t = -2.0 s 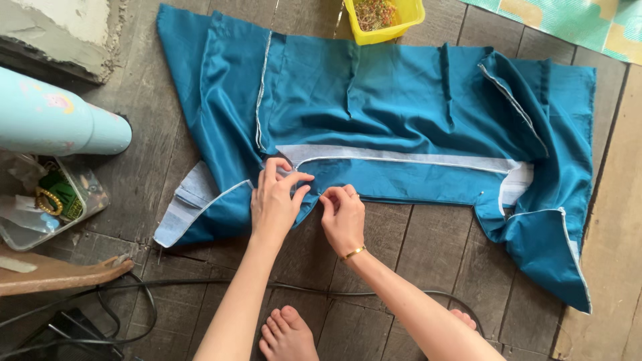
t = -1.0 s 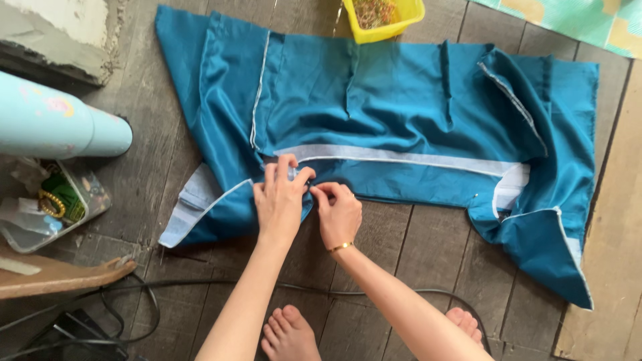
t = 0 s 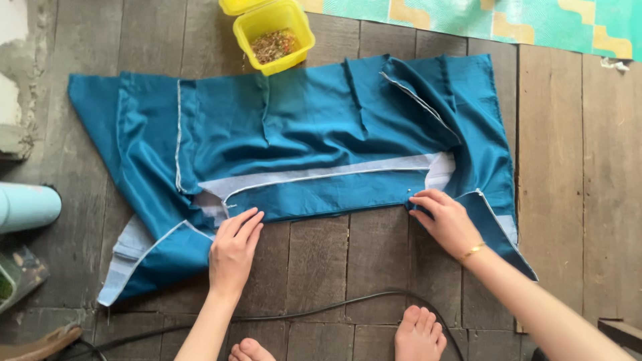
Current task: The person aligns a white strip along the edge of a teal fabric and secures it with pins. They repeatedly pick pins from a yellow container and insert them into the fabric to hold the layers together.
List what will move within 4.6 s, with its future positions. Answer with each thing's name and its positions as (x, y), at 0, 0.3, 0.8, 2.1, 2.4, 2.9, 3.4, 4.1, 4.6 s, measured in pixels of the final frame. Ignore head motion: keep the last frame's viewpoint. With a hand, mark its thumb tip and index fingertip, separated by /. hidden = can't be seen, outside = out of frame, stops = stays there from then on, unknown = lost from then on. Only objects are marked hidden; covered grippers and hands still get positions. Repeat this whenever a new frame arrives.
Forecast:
left hand: (259, 225)/(259, 213) (258, 224)/(259, 211) (299, 228)/(293, 191) (181, 198)/(185, 172) (182, 202)/(188, 175) (210, 160)/(208, 168) (211, 167)/(205, 180) (303, 207)/(296, 177) (327, 204)/(331, 174)
right hand: (413, 213)/(413, 201) (414, 207)/(417, 196) (383, 198)/(394, 162) (384, 199)/(391, 163) (394, 180)/(392, 164) (425, 143)/(420, 139) (438, 135)/(424, 125) (352, 192)/(350, 161) (337, 198)/(333, 168)

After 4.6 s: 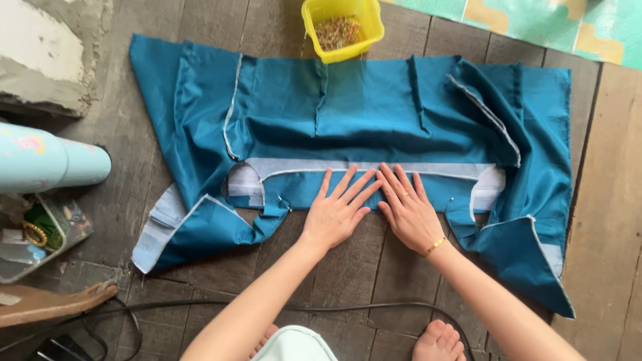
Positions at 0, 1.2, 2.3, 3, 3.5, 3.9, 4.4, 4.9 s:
left hand: (369, 209)/(379, 178) (326, 227)/(313, 191) (324, 220)/(310, 183) unknown
right hand: (380, 204)/(380, 172) (366, 240)/(345, 213) (349, 207)/(339, 205) (370, 198)/(366, 202) (381, 197)/(379, 201) (387, 196)/(384, 200) (399, 195)/(396, 200) (408, 195)/(405, 197)

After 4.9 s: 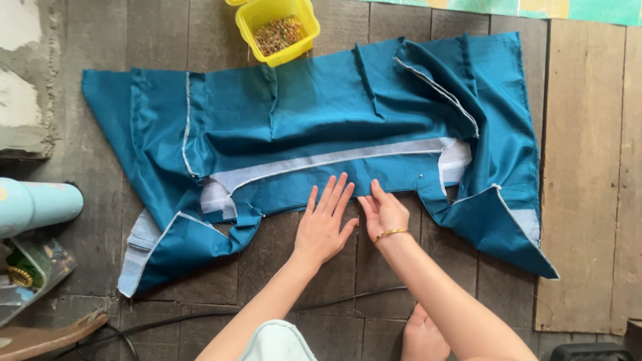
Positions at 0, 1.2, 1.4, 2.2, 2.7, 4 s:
sewing pin: (419, 179) (419, 179) (419, 179) (419, 179) (419, 179) (448, 159)
left hand: (357, 222)/(350, 184) (361, 222)/(362, 189) (361, 222)/(362, 188) (359, 223)/(360, 189) (389, 219)/(385, 180) (406, 217)/(407, 182)
right hand: (377, 184)/(374, 186) (396, 191)/(400, 193) (395, 197)/(393, 199) (366, 206)/(382, 172) (390, 191)/(395, 165) (454, 161)/(448, 157)

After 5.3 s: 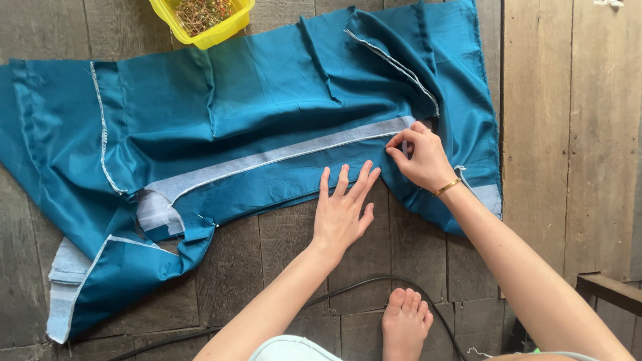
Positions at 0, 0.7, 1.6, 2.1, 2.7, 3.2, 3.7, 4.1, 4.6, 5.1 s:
sewing pin: (386, 149) (387, 152) (388, 153) (390, 153) (404, 149) (383, 161) (385, 160) (384, 158) (382, 154) (380, 152)
right hand: (390, 151)/(392, 148) (391, 154)/(393, 150) (393, 156)/(394, 152) (394, 156)/(395, 153) (407, 154)/(409, 148) (395, 160)/(387, 156) (408, 162)/(388, 157) (403, 163)/(388, 156) (397, 155)/(386, 150) (389, 155)/(386, 147)

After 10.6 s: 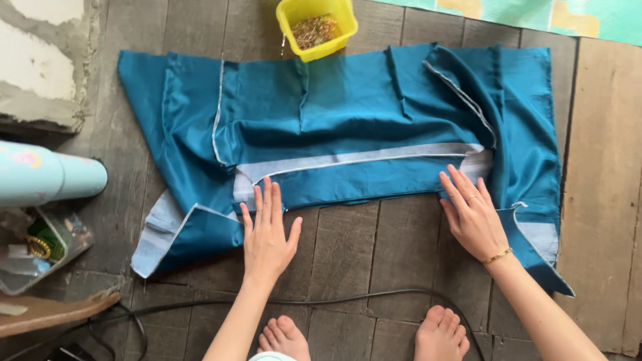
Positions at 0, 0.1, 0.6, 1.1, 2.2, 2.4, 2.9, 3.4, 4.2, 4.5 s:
teal fabric garment with white strip: (351, 135) (351, 135) (351, 135) (348, 131) (341, 99) (340, 114) (344, 135) stops
left hand: (301, 219)/(273, 183) (301, 221)/(276, 185) (293, 215)/(285, 184) (244, 232)/(258, 197) (187, 85)/(212, 76) (192, 158)/(216, 135) (215, 227)/(213, 208) (308, 183)/(302, 164) (319, 173)/(319, 142) (306, 169)/(303, 139)
right hand: (442, 203)/(441, 173) (438, 201)/(434, 172) (433, 198)/(427, 175) (468, 215)/(457, 186) (496, 102)/(501, 91) (501, 171)/(509, 154) (464, 223)/(486, 214) (416, 187)/(423, 162) (380, 177)/(385, 143) (391, 173)/(398, 141)

